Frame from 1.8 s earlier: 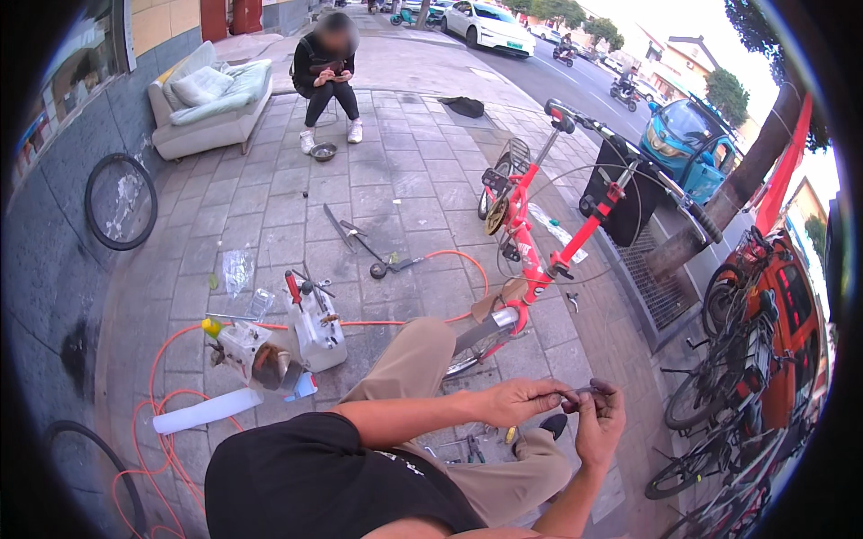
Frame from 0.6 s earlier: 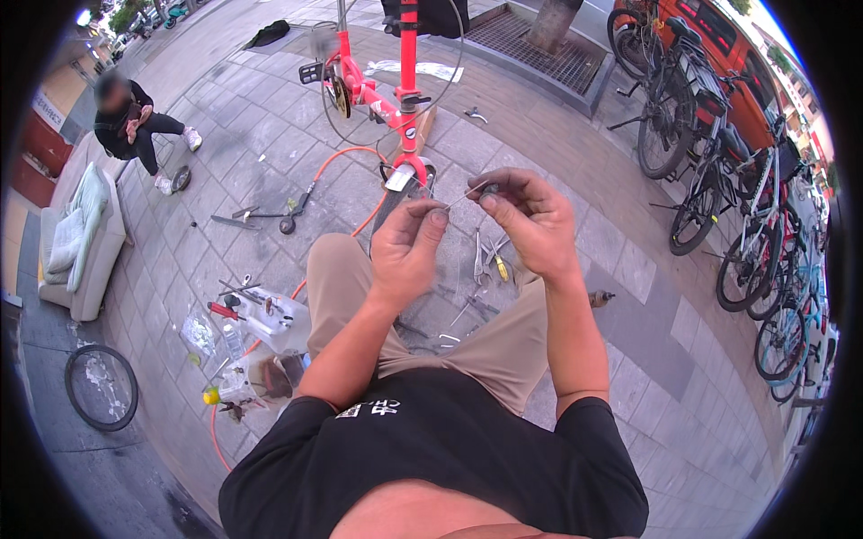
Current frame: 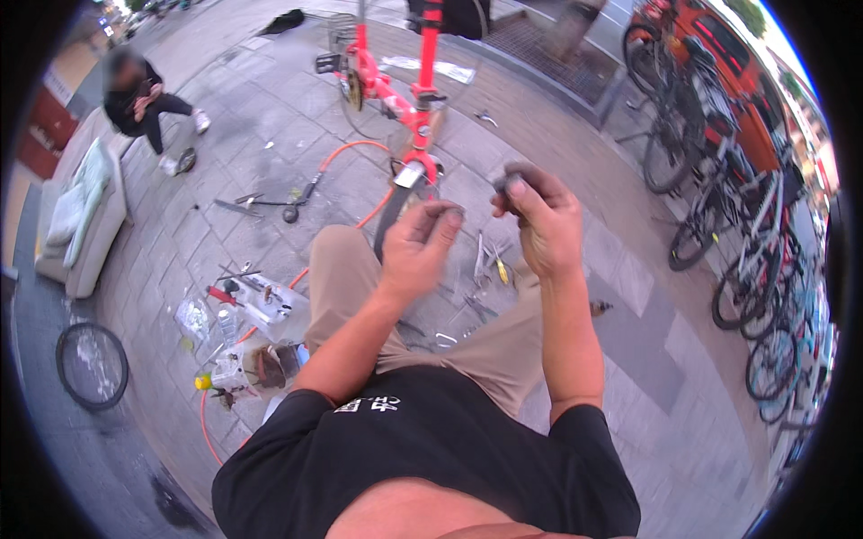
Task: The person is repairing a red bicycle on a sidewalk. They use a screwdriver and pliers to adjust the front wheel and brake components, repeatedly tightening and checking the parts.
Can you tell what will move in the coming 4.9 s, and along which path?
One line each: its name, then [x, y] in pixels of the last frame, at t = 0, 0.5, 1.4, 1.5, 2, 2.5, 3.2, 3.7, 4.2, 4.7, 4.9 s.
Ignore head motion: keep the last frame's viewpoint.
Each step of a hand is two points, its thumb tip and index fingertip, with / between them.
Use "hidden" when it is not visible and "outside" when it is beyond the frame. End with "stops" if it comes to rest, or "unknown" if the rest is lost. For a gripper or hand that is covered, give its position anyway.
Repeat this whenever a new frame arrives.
thin steel brake cable: [467, 214] [472, 219] [603, 222] [609, 224] [542, 185] [481, 190] [446, 186] [442, 182] [444, 185] [437, 184] [443, 183]
small black rubber brake boot: [507, 186] [487, 215] [488, 218] [486, 209] [483, 186] [462, 188] [439, 189] [430, 183] hidden hidden hidden
left hand: [455, 220]/[455, 211] [478, 228]/[473, 212] [487, 226]/[485, 218] [485, 217]/[482, 208] [480, 192]/[480, 185] [454, 193]/[455, 186] [432, 194]/[434, 186] [428, 190]/[431, 199] [429, 175]/[426, 181] [412, 168]/[402, 177] [423, 170]/[416, 182]
right hand: [514, 188]/[506, 174] [498, 200]/[488, 201] [773, 244]/[768, 242] [774, 256]/[770, 257] [607, 194]/[610, 181] [494, 193]/[494, 194] [447, 188]/[449, 189] [448, 182]/[450, 184] [447, 186]/[455, 191] [440, 185]/[443, 188] [443, 184]/[445, 186]

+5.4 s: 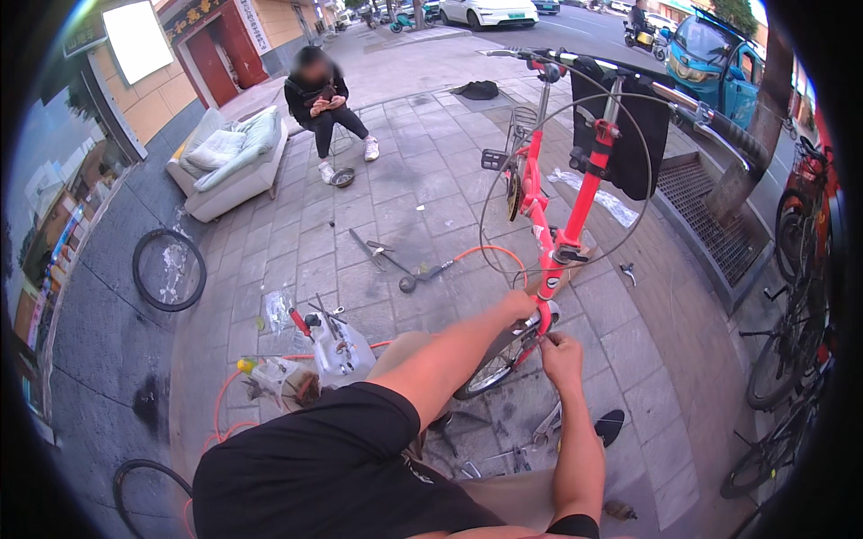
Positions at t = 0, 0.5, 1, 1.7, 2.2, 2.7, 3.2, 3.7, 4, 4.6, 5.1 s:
red folding bicycle: [553, 274] [558, 269] [554, 273] [554, 273] [554, 273] [552, 271] [552, 276] [535, 347] [526, 355] [537, 351] [553, 276]
thin steel brake cable: [545, 337] [553, 335] [562, 334] [558, 340] [561, 340] [565, 338] [567, 338] [581, 359] [590, 372] [607, 400] [571, 342]
left hand: [532, 305]/[528, 315] [521, 321]/[504, 309] [546, 341]/[535, 332] [550, 342]/[540, 332] [551, 340]/[519, 284] [545, 332]/[522, 286] [545, 333]/[526, 293] [551, 330]/[539, 292] [549, 327]/[541, 294] [552, 330]/[538, 302] [546, 337]/[529, 295]
right hand: [543, 338]/[546, 338] [556, 338]/[561, 343] [566, 338]/[565, 345] [562, 345]/[560, 353] [564, 344]/[561, 357] [574, 347]/[572, 357] [578, 346]/[579, 355] [584, 357]/[583, 367] [586, 356]/[601, 347] [572, 439]/[594, 441] [496, 463]/[495, 462]

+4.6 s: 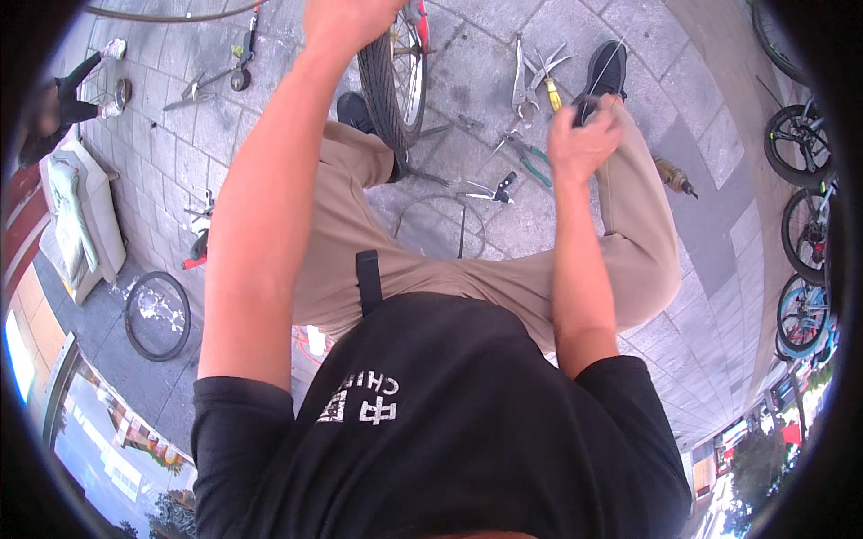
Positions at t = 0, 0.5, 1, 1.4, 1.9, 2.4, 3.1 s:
red folding bicycle: [421, 27] outside outside outside outside stops
thin steel brake cable: [607, 65] outside outside outside hidden hidden hidden
slim metal wrench: [506, 139] [506, 139] [480, 132] [459, 128] [515, 105] [430, 3] outside
left hand: outside outside [414, 1]/outside outside outside outside outside
right hand: [570, 110]/[602, 103] [495, 159]/[494, 157] [493, 163]/[495, 159] [478, 139]/[482, 137] [513, 114]/[509, 126] [450, 34]/[464, 18] [444, 32]/[457, 18]

